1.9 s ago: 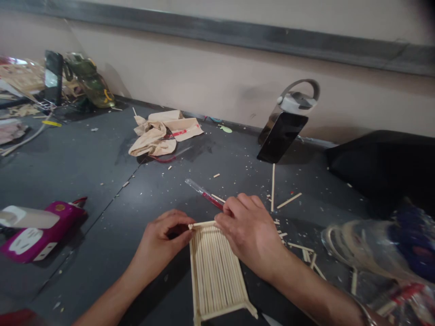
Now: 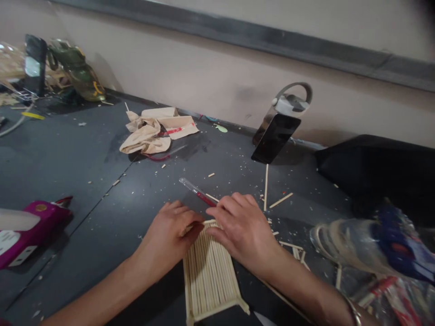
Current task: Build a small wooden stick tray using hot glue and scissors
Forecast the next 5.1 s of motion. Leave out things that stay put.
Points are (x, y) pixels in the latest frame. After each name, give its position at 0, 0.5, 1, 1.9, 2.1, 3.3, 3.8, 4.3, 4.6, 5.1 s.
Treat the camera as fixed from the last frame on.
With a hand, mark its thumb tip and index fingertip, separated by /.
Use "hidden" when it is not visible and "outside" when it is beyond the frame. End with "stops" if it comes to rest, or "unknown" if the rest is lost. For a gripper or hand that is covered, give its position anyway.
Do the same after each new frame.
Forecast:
left hand: (200, 224)/(204, 228) (198, 225)/(203, 229) (197, 225)/(203, 228) (198, 224)/(203, 228) (197, 223)/(204, 228) (196, 226)/(203, 231) (199, 227)/(201, 230) (183, 232)/(187, 227) (183, 231)/(186, 229) (184, 231)/(187, 232)
right hand: (208, 228)/(211, 217) (217, 227)/(216, 218) (218, 220)/(218, 221) (218, 219)/(217, 222) (219, 220)/(216, 220) (218, 220)/(215, 222) (215, 224)/(211, 217) (215, 223)/(213, 224) (216, 221)/(215, 226) (218, 220)/(218, 229)

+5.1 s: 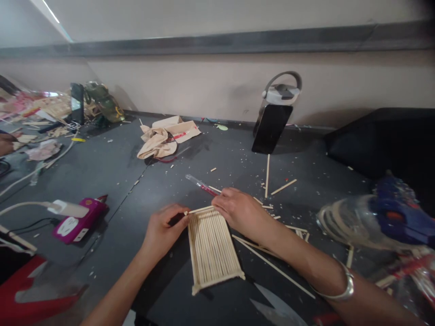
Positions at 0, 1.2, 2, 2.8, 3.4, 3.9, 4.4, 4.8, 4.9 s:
wooden stick tray: (212, 247) (213, 249) (213, 249) (213, 247) (194, 241) (205, 237) (202, 247) stops
left hand: (189, 215)/(191, 216) (191, 215)/(193, 215) (189, 215)/(193, 216) (189, 219)/(191, 213) (182, 201)/(184, 194) (184, 212)/(188, 201) (181, 222)/(186, 211) (183, 218)/(187, 212) (182, 217)/(186, 213)
right hand: (218, 206)/(219, 213) (218, 207)/(218, 212) (218, 207)/(219, 214) (221, 211)/(212, 199) (219, 205)/(227, 211) (217, 199)/(218, 197) (210, 213)/(209, 202) (206, 214)/(206, 206) (206, 215)/(206, 207)

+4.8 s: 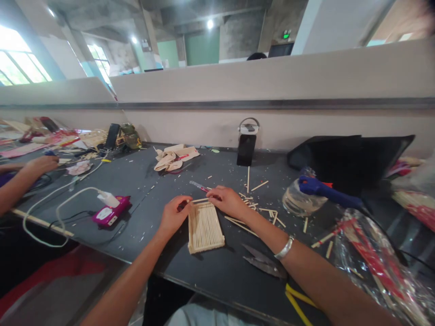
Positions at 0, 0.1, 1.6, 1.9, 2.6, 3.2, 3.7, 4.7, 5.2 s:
wooden stick tray: (205, 226) (205, 227) (205, 226) (203, 221) (219, 190) (219, 188) (219, 200) (201, 232) (202, 232)
left hand: (191, 202)/(193, 200) (190, 202)/(193, 202) (191, 220)/(192, 223) (190, 214)/(192, 211) (207, 174)/(204, 165) (200, 172)/(204, 166) (200, 180)/(196, 173) (188, 207)/(189, 203) (188, 205)/(190, 207)
right hand: (207, 200)/(207, 196) (207, 201)/(207, 197) (209, 210)/(209, 204) (208, 206)/(208, 201) (242, 171)/(241, 175) (239, 171)/(231, 179) (232, 180)/(228, 188) (207, 203)/(203, 195) (206, 201)/(204, 204)

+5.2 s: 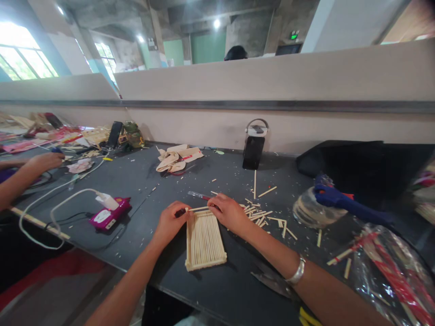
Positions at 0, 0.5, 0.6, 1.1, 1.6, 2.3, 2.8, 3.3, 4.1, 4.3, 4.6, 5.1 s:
wooden stick tray: (205, 241) (205, 241) (205, 241) (205, 241) (203, 240) (219, 234) (235, 214) (232, 214) (189, 240) (188, 228) (187, 235) (193, 245)
long wooden stick: (262, 250) (262, 250) (262, 250) (262, 250) (262, 250) (262, 250) (262, 250) (262, 250) (262, 250) (262, 250) (255, 244) (258, 244)
left hand: (191, 211)/(192, 212) (192, 210)/(193, 212) (192, 210)/(193, 212) (192, 210)/(193, 212) (185, 228)/(183, 219) (205, 222)/(204, 219) (216, 203)/(219, 200) (214, 203)/(221, 199) (188, 221)/(190, 213) (181, 217)/(178, 204) (172, 231)/(161, 215) (198, 228)/(208, 229)
right hand: (210, 207)/(207, 210) (210, 206)/(208, 212) (210, 207)/(208, 212) (209, 207)/(208, 210) (215, 218)/(216, 215) (225, 220)/(224, 221) (241, 202)/(243, 214) (245, 205)/(256, 215) (219, 238)/(221, 246) (249, 234)/(248, 237) (269, 251)/(268, 253) (271, 246)/(272, 254)

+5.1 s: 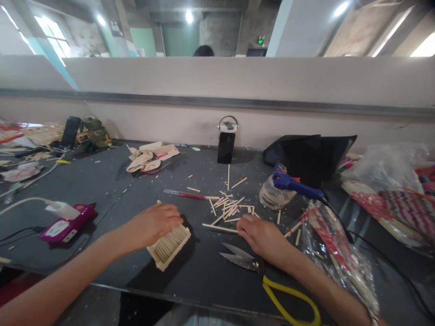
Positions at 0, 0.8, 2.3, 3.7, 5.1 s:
wooden stick tray: (169, 243) (162, 240) (178, 250) stops
long wooden stick: (230, 231) (248, 210) (267, 209) (246, 221) (246, 221)
short wooden stick: (239, 183) (239, 183) (239, 183) (232, 185) (176, 217)
left hand: (173, 225)/(183, 225) (168, 215)/(162, 223) (166, 230)/(161, 225) (157, 220)/(158, 217) (168, 218)/(170, 219)
right hand: (240, 230)/(241, 238) (258, 221)/(257, 226) (276, 219)/(276, 226) (232, 189)/(233, 183) (183, 214)/(182, 212)

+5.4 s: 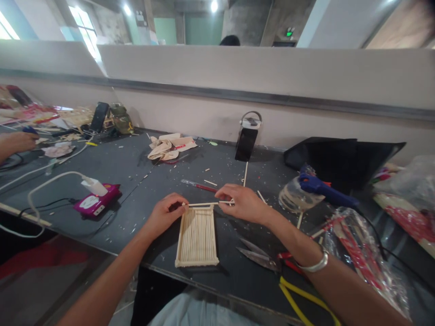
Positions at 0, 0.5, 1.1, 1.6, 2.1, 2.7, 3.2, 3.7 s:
short wooden stick: (209, 204) (205, 205) (201, 201) (207, 203) (222, 217) (203, 209) stops
left hand: (188, 205)/(189, 207) (188, 205)/(189, 205) (208, 206)/(212, 209) (208, 208)/(213, 207) (209, 219)/(217, 221) (188, 214)/(190, 200) (193, 210)/(195, 207) (192, 209)/(195, 208)
right hand: (222, 203)/(217, 199) (219, 205)/(217, 208) (219, 228)/(220, 232) (296, 283)/(291, 259) (251, 229)/(243, 218) (220, 210)/(221, 214) (216, 208)/(218, 213) (218, 207)/(219, 212)

